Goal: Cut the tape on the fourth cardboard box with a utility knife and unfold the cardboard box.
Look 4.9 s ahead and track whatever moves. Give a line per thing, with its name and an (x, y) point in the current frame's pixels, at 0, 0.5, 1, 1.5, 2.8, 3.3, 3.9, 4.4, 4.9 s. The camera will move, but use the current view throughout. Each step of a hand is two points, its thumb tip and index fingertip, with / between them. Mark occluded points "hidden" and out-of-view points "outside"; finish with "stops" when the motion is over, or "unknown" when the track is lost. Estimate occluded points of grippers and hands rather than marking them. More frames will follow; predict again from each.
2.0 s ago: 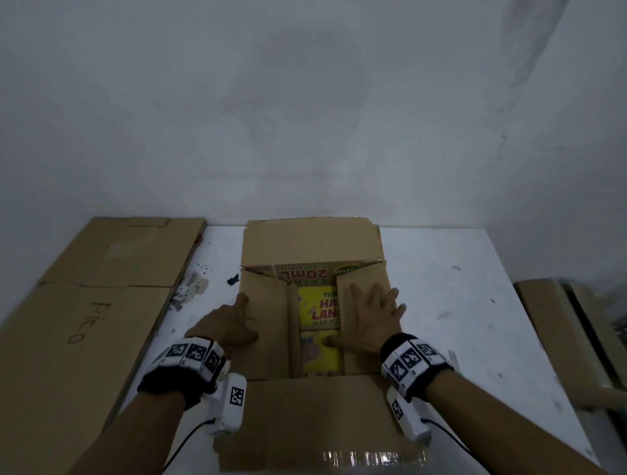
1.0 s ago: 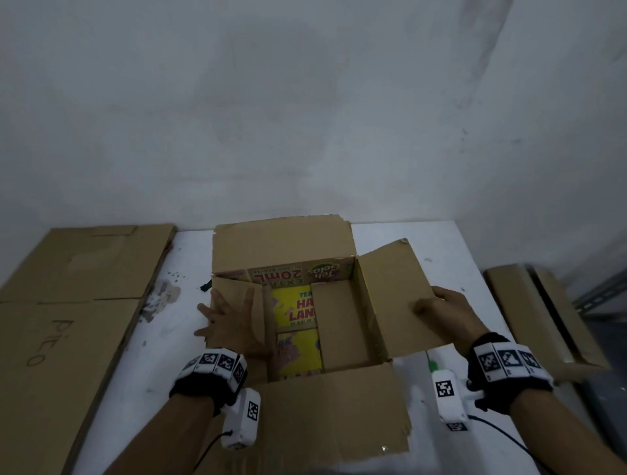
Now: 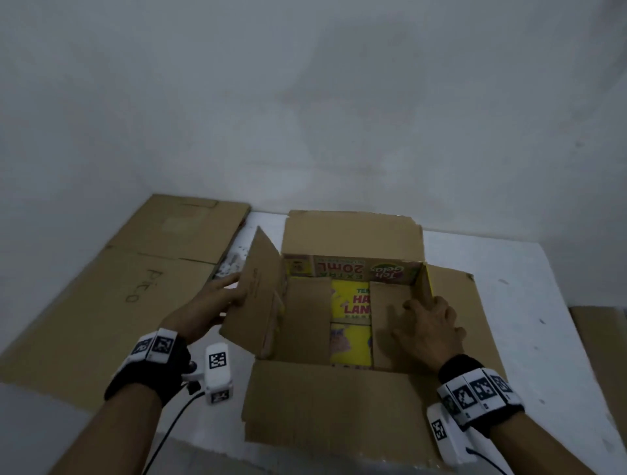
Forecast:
Pico cardboard box with yellow printed interior: (351, 328) (350, 326) (352, 329) (350, 321) (354, 273) (384, 294) (379, 304) (380, 310) (383, 314)
left hand: (247, 297)/(251, 275) (266, 310)/(260, 323) (264, 312)/(257, 320) (244, 318)/(239, 319) (272, 215)/(266, 198) (302, 300)/(292, 308) (319, 316)/(314, 317) (382, 328)/(349, 275) (388, 336)/(356, 286)
right hand: (392, 330)/(407, 310) (380, 351)/(396, 318) (442, 352)/(430, 314) (436, 384)/(420, 352) (433, 331)/(446, 341) (469, 344)/(449, 352) (456, 343)/(430, 355) (435, 349)/(443, 376) (451, 339)/(480, 354)

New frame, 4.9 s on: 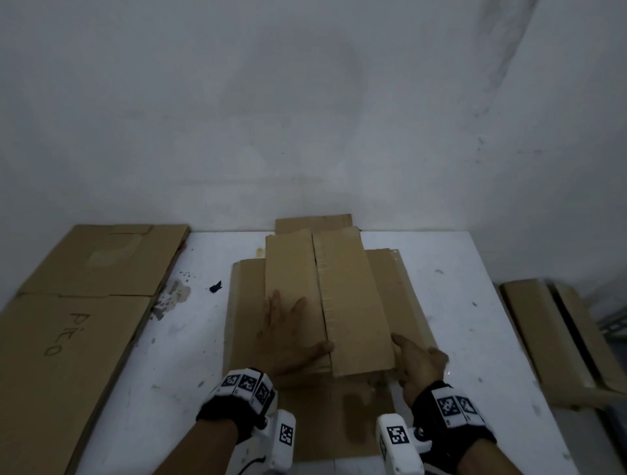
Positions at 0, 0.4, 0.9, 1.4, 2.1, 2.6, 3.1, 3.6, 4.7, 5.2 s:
Pico cardboard box with yellow printed interior: (328, 323) (325, 322) (323, 325) (334, 322) (333, 324) (314, 328) (316, 327) (318, 336) (326, 330) (322, 320)
left hand: (333, 346)/(300, 298) (315, 336)/(299, 306) (315, 332)/(297, 305) (341, 349)/(296, 304) (330, 340)/(295, 297) (220, 342)/(224, 335) (236, 355)/(251, 328) (268, 324)/(263, 300) (286, 300)/(305, 243) (289, 265)/(307, 238)
right hand: (393, 337)/(422, 346) (335, 343)/(359, 311) (318, 354)/(356, 310) (439, 328)/(434, 332) (382, 331)/(381, 324) (324, 334)/(331, 326) (315, 328)/(328, 307) (336, 390)/(347, 404) (397, 339)/(403, 356) (409, 341)/(418, 355)

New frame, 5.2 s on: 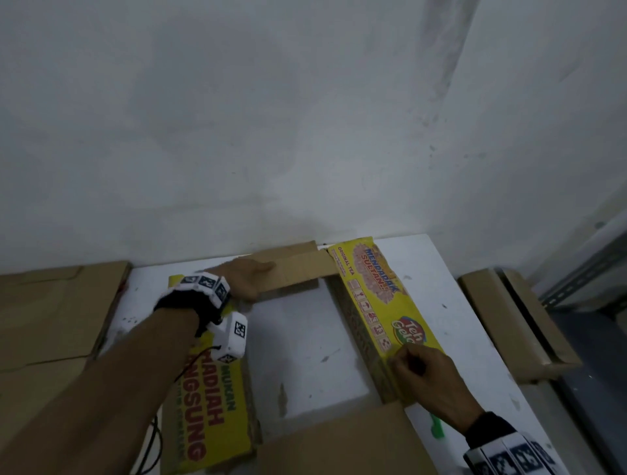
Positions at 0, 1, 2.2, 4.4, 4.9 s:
Pico cardboard box with yellow printed interior: (299, 353) (301, 340) (294, 354) hidden hidden
left hand: (255, 294)/(271, 261) (241, 252)/(233, 265) (204, 368)/(162, 344) unknown
right hand: (393, 362)/(405, 377) (379, 372)/(378, 335) (398, 323)/(394, 312) unknown

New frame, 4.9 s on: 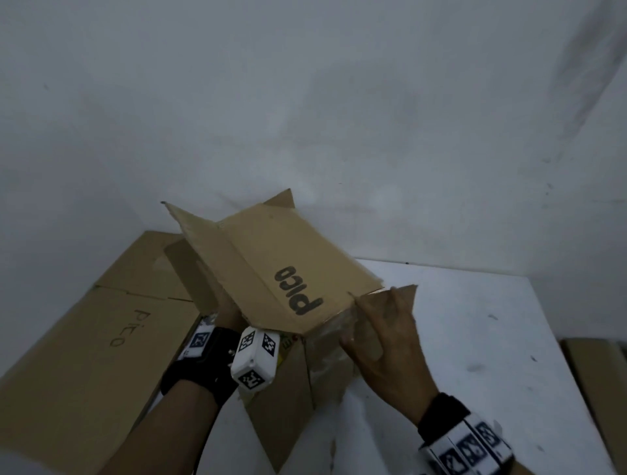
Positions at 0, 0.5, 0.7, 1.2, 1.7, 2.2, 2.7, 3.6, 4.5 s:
Pico cardboard box with yellow printed interior: hidden (264, 317) (266, 325) (280, 342) (279, 346) (293, 352) (325, 345) (345, 219) (21, 298)

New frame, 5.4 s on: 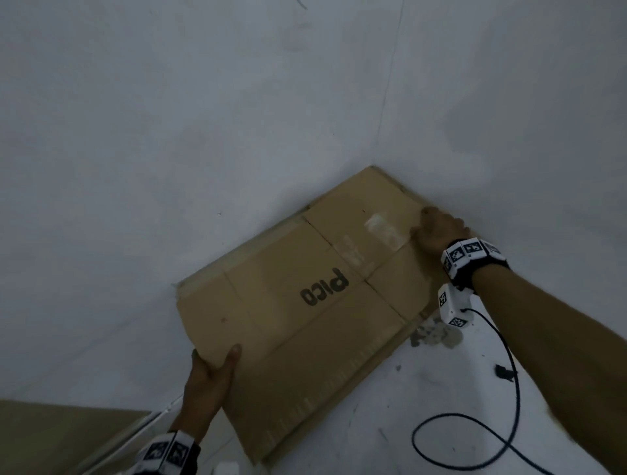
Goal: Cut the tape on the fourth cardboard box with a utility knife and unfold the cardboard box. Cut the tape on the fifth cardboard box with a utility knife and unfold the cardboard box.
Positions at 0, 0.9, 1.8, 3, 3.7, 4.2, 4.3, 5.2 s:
Pico cardboard box with yellow printed interior: (318, 299) (324, 296) outside stops
left hand: (238, 343)/(212, 337) (272, 328)/(254, 299) (509, 379)/(484, 345) outside outside outside outside unknown
right hand: (411, 231)/(420, 214) (332, 280)/(338, 241) outside unknown

